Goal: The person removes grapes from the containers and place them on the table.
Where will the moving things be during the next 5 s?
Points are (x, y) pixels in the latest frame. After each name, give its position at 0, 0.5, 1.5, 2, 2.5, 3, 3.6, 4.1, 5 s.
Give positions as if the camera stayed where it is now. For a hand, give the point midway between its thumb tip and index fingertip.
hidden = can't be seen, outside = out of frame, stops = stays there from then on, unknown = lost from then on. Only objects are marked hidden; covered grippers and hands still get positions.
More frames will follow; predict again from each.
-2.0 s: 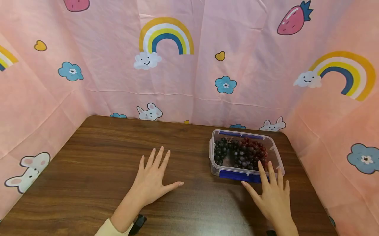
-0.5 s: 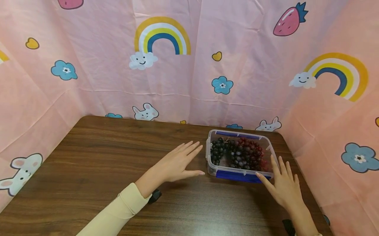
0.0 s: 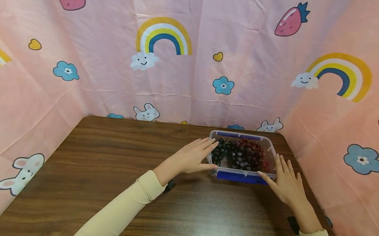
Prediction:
left hand: (212, 154) (225, 150) (240, 148) (244, 149) (248, 151) (250, 153) (252, 155) (253, 153) (256, 143)

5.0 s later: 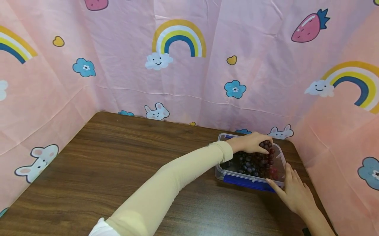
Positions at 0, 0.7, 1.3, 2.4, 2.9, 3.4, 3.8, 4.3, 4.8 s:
dark red grape bunch: (265, 154) (263, 146) (260, 139) (241, 120) (227, 115) (219, 110) (212, 109) (207, 114) (205, 119)
left hand: (265, 148) (264, 138) (260, 129) (240, 108) (226, 104) (216, 99) (208, 99) (203, 104) (200, 109)

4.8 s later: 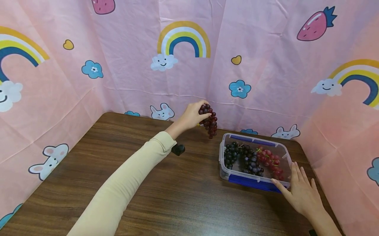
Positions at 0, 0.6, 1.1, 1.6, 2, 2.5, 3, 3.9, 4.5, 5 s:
dark red grape bunch: (209, 119) (208, 124) (204, 129) (200, 134) (198, 139) (198, 144) (194, 145) (189, 146) (191, 142) (191, 142)
left hand: (205, 109) (202, 115) (198, 123) (193, 129) (192, 137) (192, 146) (188, 149) (179, 149) (195, 152) (214, 153)

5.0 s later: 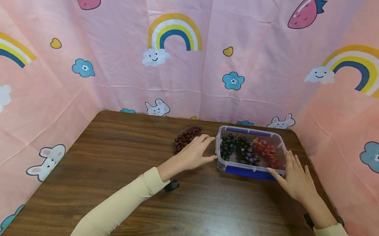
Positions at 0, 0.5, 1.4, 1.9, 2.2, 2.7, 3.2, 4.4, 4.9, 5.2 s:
left hand: (210, 147) (220, 148) (230, 143) (231, 143) (232, 143) (229, 144) (227, 150) (236, 145) (238, 143) (239, 140)

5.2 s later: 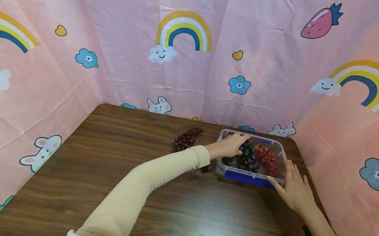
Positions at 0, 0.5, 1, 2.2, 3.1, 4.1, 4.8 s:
green-black grape bunch: (235, 153) (235, 149) (237, 146) (232, 143) (220, 143) (203, 145) (191, 144)
left hand: (241, 145) (242, 142) (244, 139) (235, 132) (224, 132) (205, 135) (193, 134)

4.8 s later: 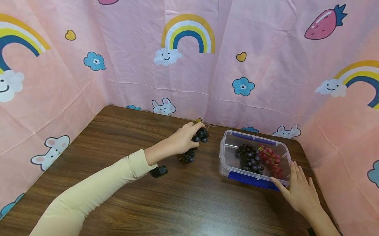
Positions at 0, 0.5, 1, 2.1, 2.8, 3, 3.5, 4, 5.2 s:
green-black grape bunch: (195, 144) (187, 142) (179, 141) (156, 138) (153, 136) (151, 135) (151, 135) stops
left hand: (197, 134) (188, 132) (181, 130) (157, 127) (154, 126) (152, 125) (153, 124) (155, 124) (150, 125)

